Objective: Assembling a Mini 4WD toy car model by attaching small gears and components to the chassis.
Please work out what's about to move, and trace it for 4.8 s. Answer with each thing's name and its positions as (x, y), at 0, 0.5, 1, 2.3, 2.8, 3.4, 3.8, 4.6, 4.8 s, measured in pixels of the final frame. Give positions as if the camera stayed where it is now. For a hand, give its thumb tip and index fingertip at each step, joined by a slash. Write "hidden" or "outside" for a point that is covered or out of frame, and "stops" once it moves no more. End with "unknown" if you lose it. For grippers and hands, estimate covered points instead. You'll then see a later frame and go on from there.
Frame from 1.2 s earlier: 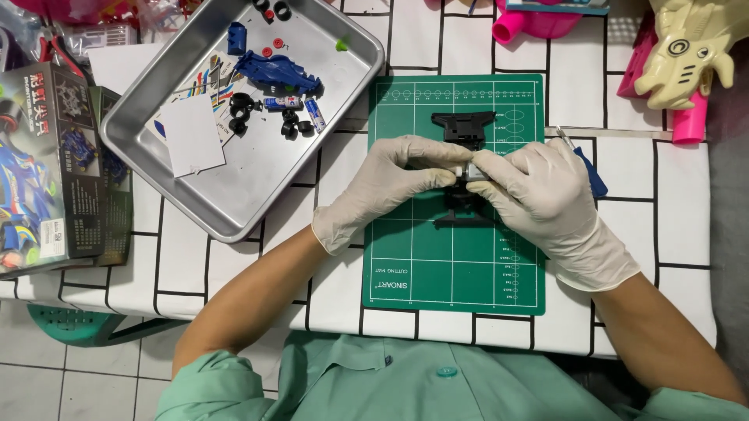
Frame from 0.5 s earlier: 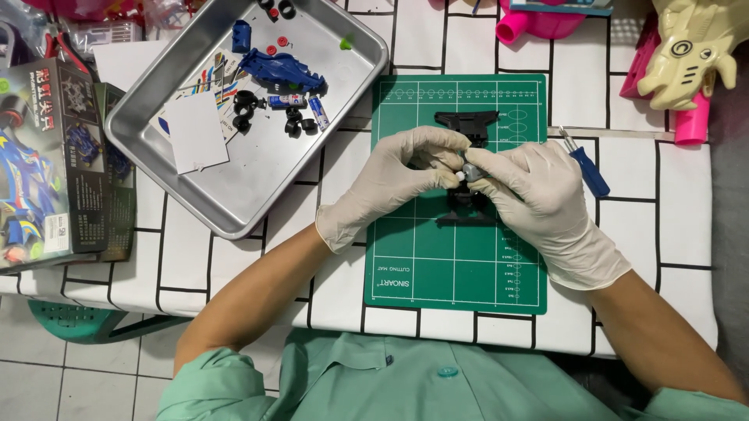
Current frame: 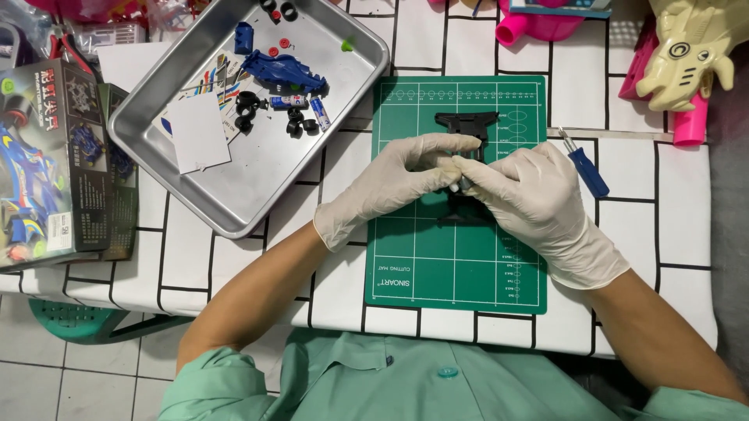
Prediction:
small silver motor with blue end cap: (463, 181) (459, 162) (469, 168) (474, 171) (474, 171) (473, 173) (467, 186) stops
left hand: (466, 179)/(478, 141) (465, 182)/(469, 142) (480, 189)/(478, 147) (469, 182)/(473, 149) (470, 183)/(474, 151) (473, 188)/(476, 150) (465, 176)/(473, 156) (463, 188)/(471, 170) (462, 189)/(467, 173)
right hand: (466, 176)/(459, 158) (471, 172)/(471, 145) (473, 177)/(474, 160) (478, 182)/(478, 160) (476, 182)/(478, 161) (483, 181)/(479, 162) (477, 188)/(469, 181) (471, 189)/(464, 188) (471, 189)/(465, 190)

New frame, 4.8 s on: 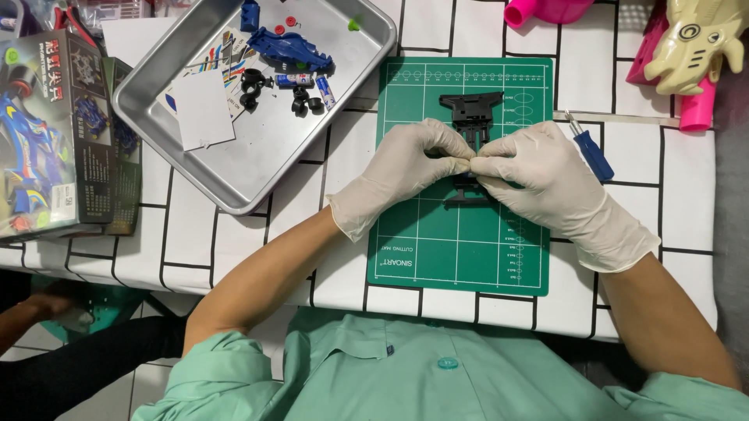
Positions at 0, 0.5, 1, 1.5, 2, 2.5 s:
left hand: (466, 170)/(472, 154) (465, 163)/(471, 146) (466, 167)/(472, 152) (467, 163)/(473, 150) (472, 174)/(454, 108) (471, 161)/(435, 77)
right hand: (476, 170)/(469, 171) (476, 172)/(473, 171) (477, 166)/(478, 165) (483, 163)/(481, 162) (503, 160)/(503, 141) (500, 150)/(495, 126)

